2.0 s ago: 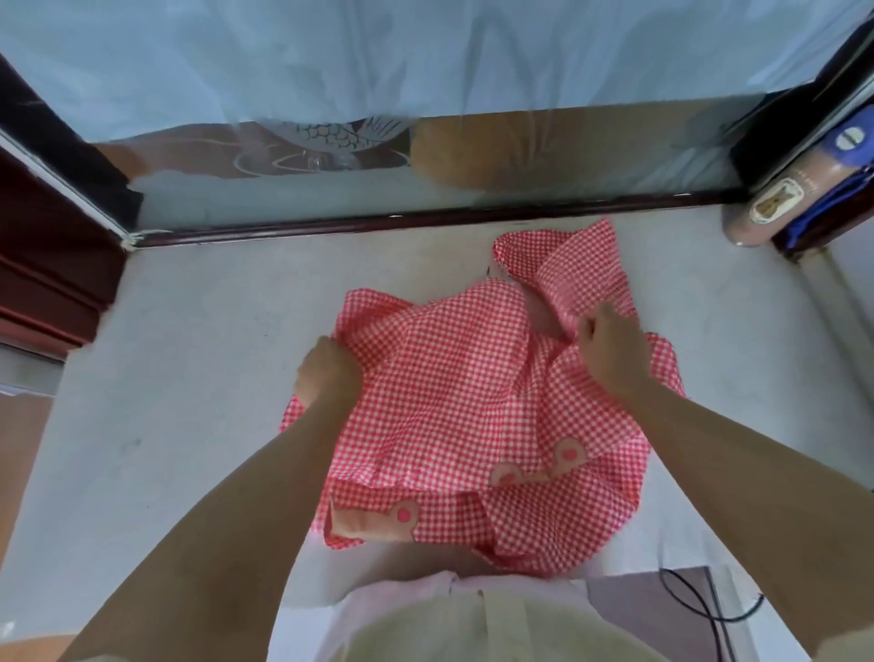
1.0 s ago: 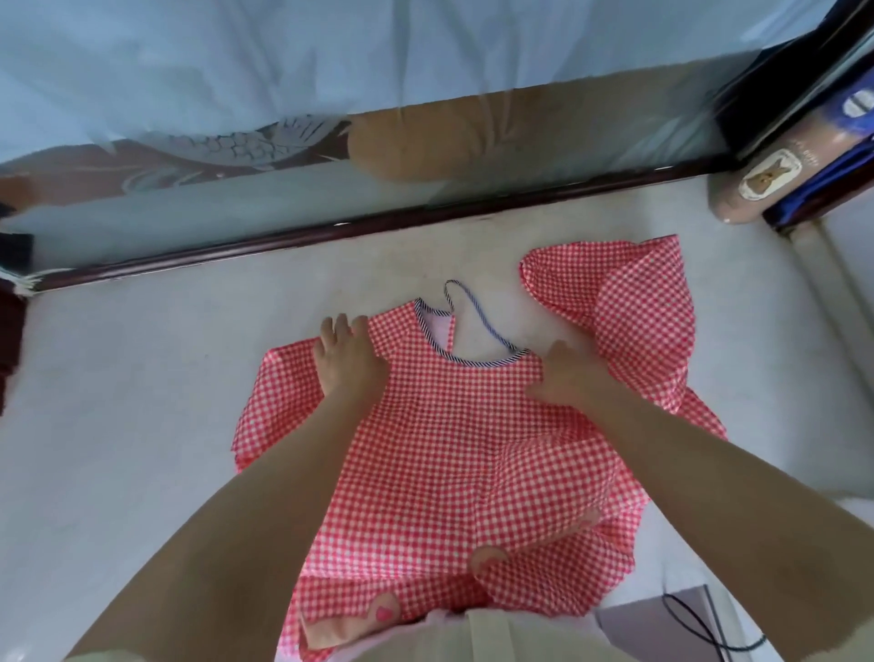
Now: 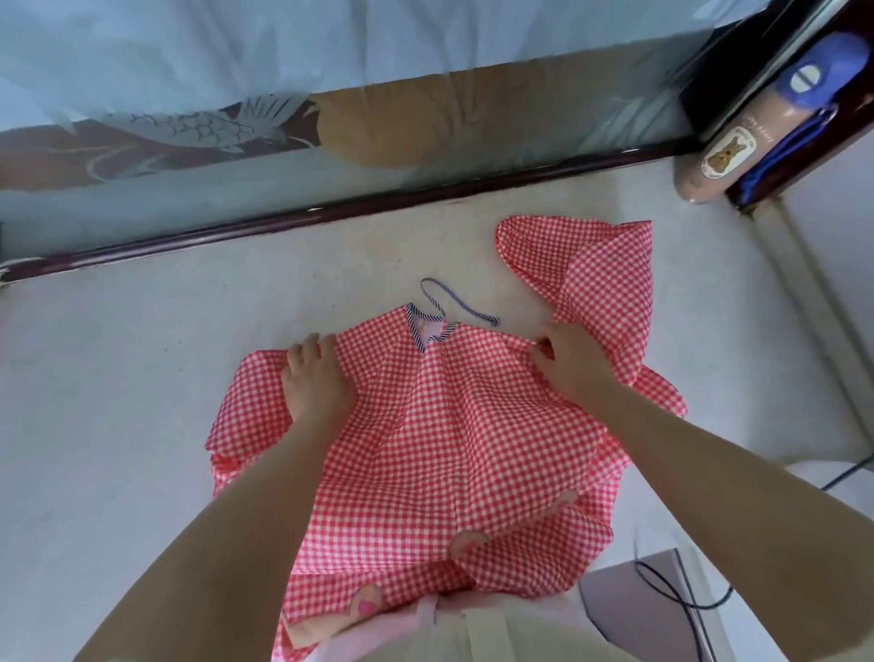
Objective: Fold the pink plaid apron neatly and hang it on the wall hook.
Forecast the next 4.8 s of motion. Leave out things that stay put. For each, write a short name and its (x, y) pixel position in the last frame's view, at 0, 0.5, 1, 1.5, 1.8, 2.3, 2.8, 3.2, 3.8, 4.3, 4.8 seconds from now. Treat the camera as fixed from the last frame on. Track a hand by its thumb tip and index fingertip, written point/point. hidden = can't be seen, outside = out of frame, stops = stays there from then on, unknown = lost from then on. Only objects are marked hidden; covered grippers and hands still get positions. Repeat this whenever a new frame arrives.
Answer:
pink plaid apron: (457, 444) (463, 440) (468, 522) outside outside outside outside outside outside outside outside
left hand: (345, 375)/(325, 337) (375, 388)/(352, 349) (390, 470)/(375, 453) outside outside outside outside outside outside outside outside
right hand: (531, 346)/(542, 351) (513, 367)/(523, 369) (513, 454)/(526, 456) outside outside outside unknown

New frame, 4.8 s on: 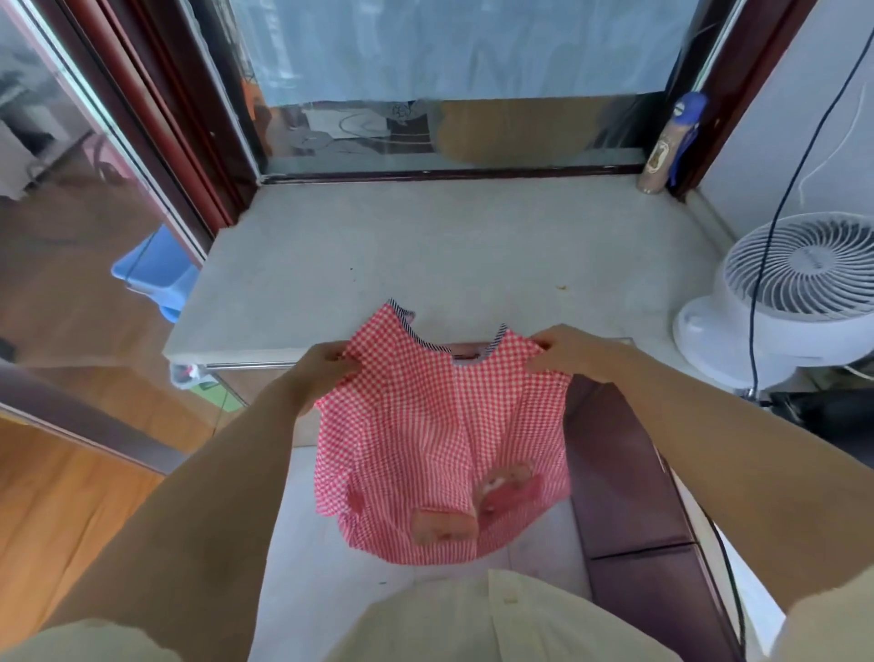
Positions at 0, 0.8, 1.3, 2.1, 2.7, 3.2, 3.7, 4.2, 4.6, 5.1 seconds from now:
pink plaid apron: (440, 444) (454, 416) (463, 402) (470, 445) (468, 437) (473, 424) (501, 416) (503, 421) (492, 430) (500, 435)
left hand: (357, 369)/(368, 355) (364, 335)/(366, 333) (361, 329)/(368, 332) (365, 368)/(391, 368) (424, 356)/(438, 363) (446, 335)/(436, 341) (355, 400)/(352, 388) (446, 385)/(426, 365) (442, 386)/(436, 362) (452, 401)/(433, 398)
right hand: (521, 369)/(513, 363) (540, 333)/(553, 335) (583, 303)/(577, 312) (550, 369)/(531, 395) (456, 340)/(441, 311) (479, 339)/(473, 343) (507, 334)/(507, 345) (493, 338)/(492, 347) (493, 347)/(492, 356) (497, 354)/(499, 367)

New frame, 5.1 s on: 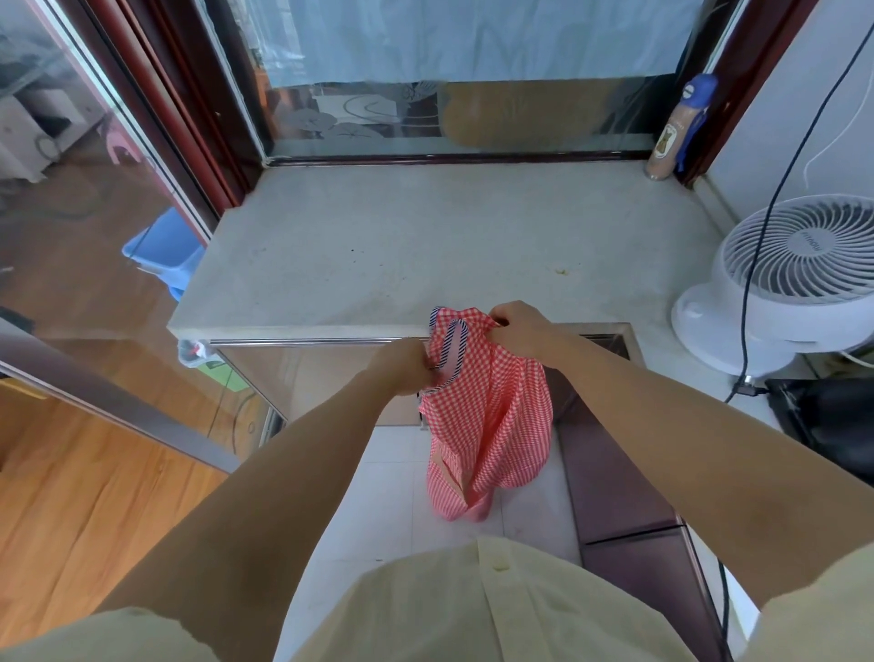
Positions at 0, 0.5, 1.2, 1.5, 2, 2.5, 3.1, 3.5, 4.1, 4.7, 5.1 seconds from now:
pink plaid apron: (486, 410) (494, 414) (476, 405) (453, 408) (446, 421) (409, 432) (383, 411) (370, 404) (330, 399) (382, 447) (420, 409)
left hand: (440, 375)/(423, 373) (442, 368)/(398, 311) (456, 320)/(456, 319) (426, 327)/(443, 328) (404, 333)/(420, 334) (392, 352)/(405, 350) (329, 332)/(340, 334) (327, 317)/(328, 333) (292, 310)/(299, 322) (319, 363)/(308, 373) (342, 288)/(347, 299)
right hand: (486, 330)/(488, 342) (492, 342)/(488, 347) (466, 316)/(472, 319) (490, 383)/(490, 367) (485, 393)/(478, 403) (425, 403)/(430, 384) (457, 415)/(468, 420) (434, 407)/(436, 390) (378, 401)/(391, 406) (469, 431)/(463, 431) (507, 304)/(510, 313)

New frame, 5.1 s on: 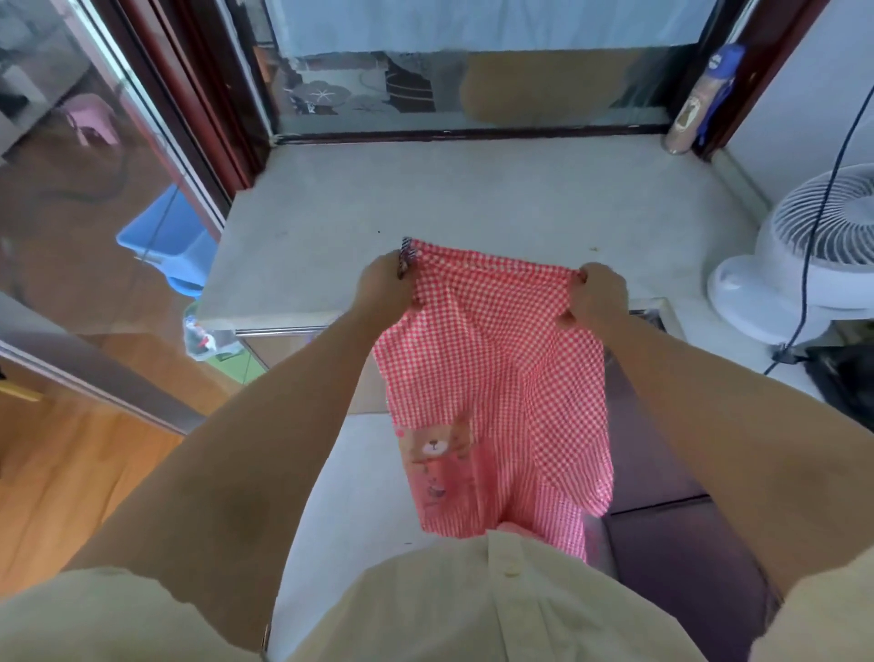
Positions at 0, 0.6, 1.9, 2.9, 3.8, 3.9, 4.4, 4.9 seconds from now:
pink plaid apron: (494, 389) (510, 231) (434, 218) (440, 217) (392, 199) (400, 192) (420, 206) (388, 212)
left hand: (414, 267)/(416, 279) (440, 147)/(435, 151) (388, 191)/(374, 172) (442, 224)/(425, 196) (374, 198)/(352, 192) (397, 196)/(385, 185) (430, 222)/(422, 209) (384, 232)/(358, 223)
right hand: (578, 279)/(578, 289) (543, 164)/(550, 142) (444, 192)/(442, 156) (490, 253)/(499, 254) (422, 191)/(419, 164) (445, 201)/(446, 177) (499, 236)/(507, 224) (471, 234)/(476, 217)

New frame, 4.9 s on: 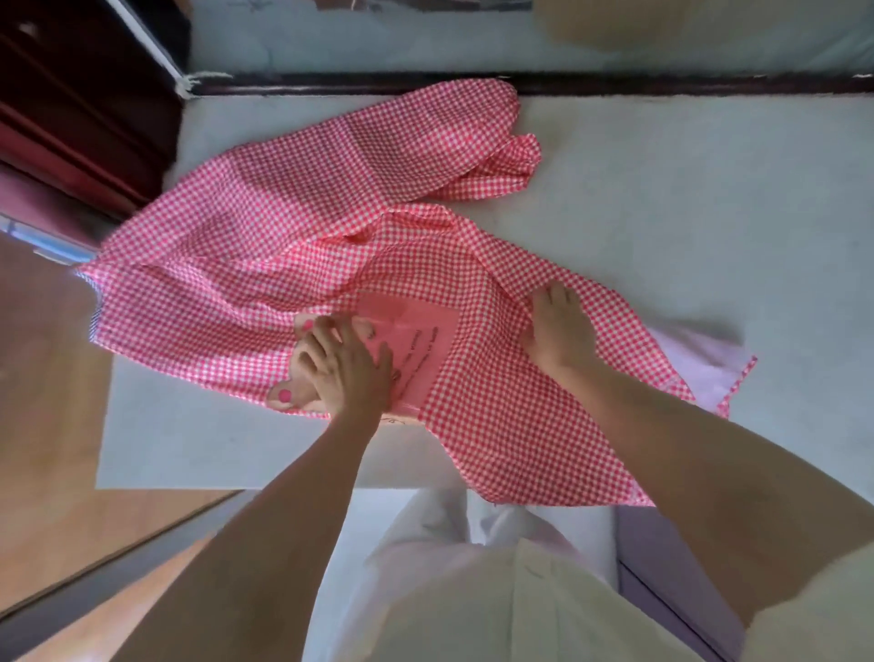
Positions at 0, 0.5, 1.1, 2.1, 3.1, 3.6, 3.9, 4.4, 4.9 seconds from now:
pink plaid apron: (389, 293) (367, 333) (357, 338) (347, 396) (359, 433) (338, 430) (337, 410) (350, 397) (363, 406)
left hand: (381, 343)/(337, 321) (367, 432)/(342, 465) (343, 484)/(350, 485) (386, 505)/(397, 510) (348, 553)/(355, 570) (352, 546)/(367, 579) (333, 543)/(338, 552) (425, 511)/(390, 526) (406, 547)/(381, 551)
right hand: (526, 333)/(539, 296) (534, 352)/(534, 331) (538, 391)/(548, 381) (483, 442)/(492, 433) (535, 448)/(546, 463) (484, 465)/(478, 444) (473, 443)/(495, 443) (487, 432)/(492, 430) (506, 431)/(523, 449)

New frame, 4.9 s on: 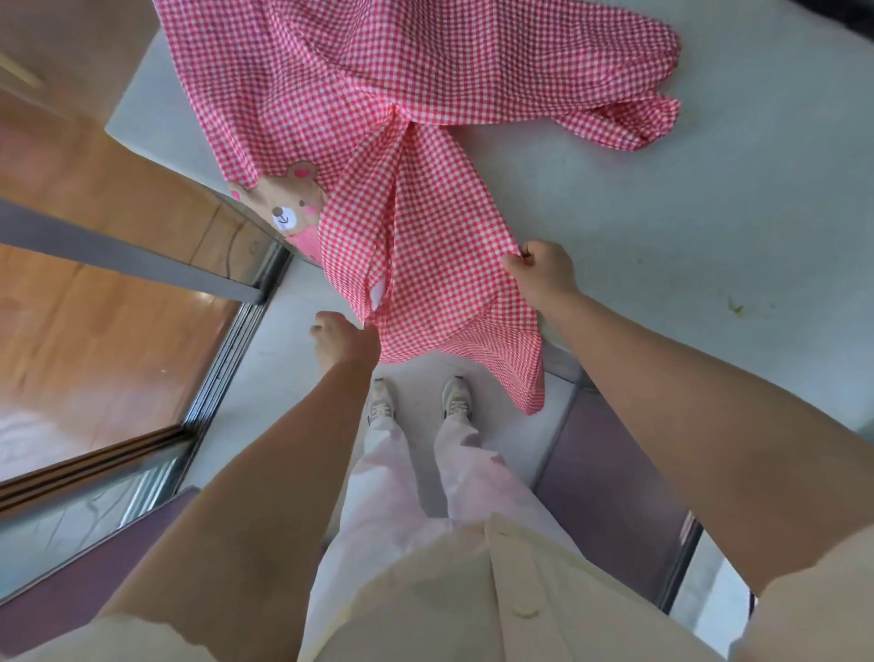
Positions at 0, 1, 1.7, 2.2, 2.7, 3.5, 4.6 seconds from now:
pink plaid apron: (389, 157) (381, 147) (373, 180) (377, 181) (386, 175) (408, 193) (403, 265)
left hand: (368, 323)/(342, 321) (356, 284)/(336, 276) (349, 286)/(358, 310) (404, 291)/(420, 304) (349, 316)/(331, 304) (364, 307)/(376, 305) (380, 384)/(386, 380)
right hand: (508, 255)/(519, 270) (514, 255)/(516, 268) (496, 278)/(503, 270) (463, 310)/(461, 310) (511, 312)/(510, 303) (503, 355)/(491, 347) (518, 342)/(498, 339)

